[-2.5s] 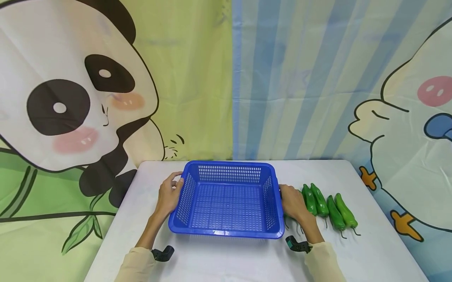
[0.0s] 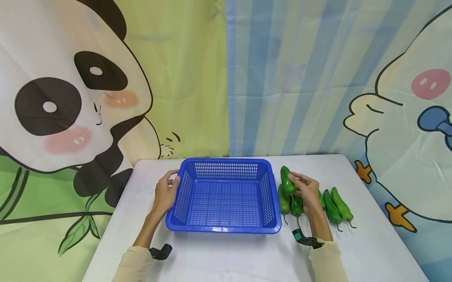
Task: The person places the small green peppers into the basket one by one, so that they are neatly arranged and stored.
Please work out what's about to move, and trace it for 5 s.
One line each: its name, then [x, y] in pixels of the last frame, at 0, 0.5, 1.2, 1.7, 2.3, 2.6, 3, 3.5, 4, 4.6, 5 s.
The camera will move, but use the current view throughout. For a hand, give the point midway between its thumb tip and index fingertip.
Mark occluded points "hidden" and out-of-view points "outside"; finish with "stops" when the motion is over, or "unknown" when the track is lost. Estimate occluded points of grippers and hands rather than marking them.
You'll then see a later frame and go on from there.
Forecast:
dark green pepper: [287, 181] [289, 181] [290, 176] [287, 175] [284, 175] [279, 175] [269, 178] [258, 182] [250, 185] [240, 187] [234, 188]
right hand: [290, 174] [292, 173] [293, 170] [290, 170] [286, 169] [282, 169] [271, 171] [259, 175] [253, 177] [242, 180] [235, 182]

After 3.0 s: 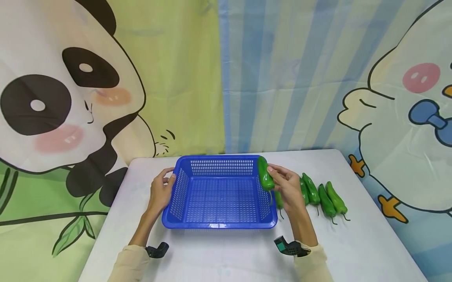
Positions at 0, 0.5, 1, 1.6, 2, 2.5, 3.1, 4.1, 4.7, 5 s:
dark green pepper: [265, 174] [254, 178] [247, 181] [237, 183] [230, 185] [219, 187] [205, 190] [193, 195] stops
right hand: [267, 168] [255, 171] [249, 174] [238, 177] [232, 179] [221, 180] [206, 184] [193, 189] [193, 188] [191, 192]

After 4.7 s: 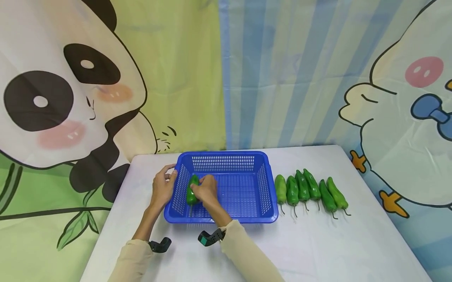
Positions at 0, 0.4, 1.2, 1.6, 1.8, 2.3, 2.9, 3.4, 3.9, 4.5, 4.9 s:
right hand: [194, 185] [193, 188] [192, 192] [192, 193] [192, 192] [198, 173] [223, 163] [250, 160] [271, 160] [280, 166] [282, 169]

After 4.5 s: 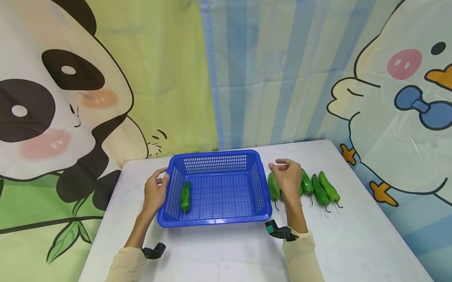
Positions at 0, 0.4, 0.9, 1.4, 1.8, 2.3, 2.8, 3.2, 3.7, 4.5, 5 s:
plump light green pepper: [273, 186] [273, 186] [273, 186] [273, 186] [272, 184] [271, 184] [271, 182] [271, 180] [271, 179] [274, 177] [275, 175]
right hand: [272, 163] [274, 166] [276, 172] [275, 177] [273, 178] [270, 185] [270, 179] [270, 176] [271, 175] [275, 171] [277, 169]

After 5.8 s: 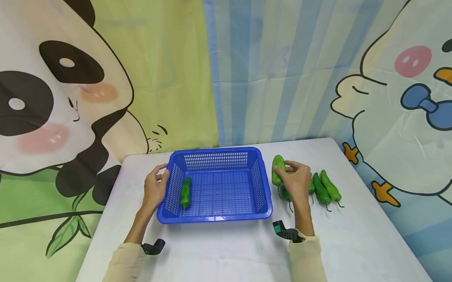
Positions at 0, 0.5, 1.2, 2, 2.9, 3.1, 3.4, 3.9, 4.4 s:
plump light green pepper: [278, 170] [276, 170] [266, 168] [251, 172] [236, 177] [233, 178] [228, 180] [224, 182] [218, 183]
right hand: [280, 164] [279, 164] [269, 161] [253, 166] [236, 171] [234, 172] [229, 174] [224, 176] [217, 177]

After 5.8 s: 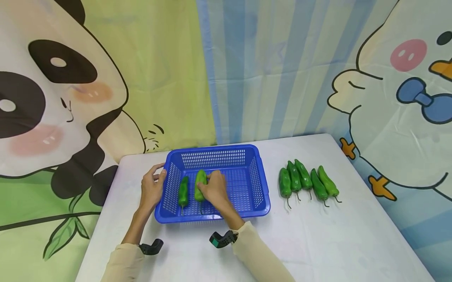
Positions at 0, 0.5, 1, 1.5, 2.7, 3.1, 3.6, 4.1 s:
plump light green pepper: [201, 186] [197, 188] stops
right hand: [198, 182] [195, 186] [194, 187] [193, 190] [190, 181] [202, 161] [220, 154] [240, 152]

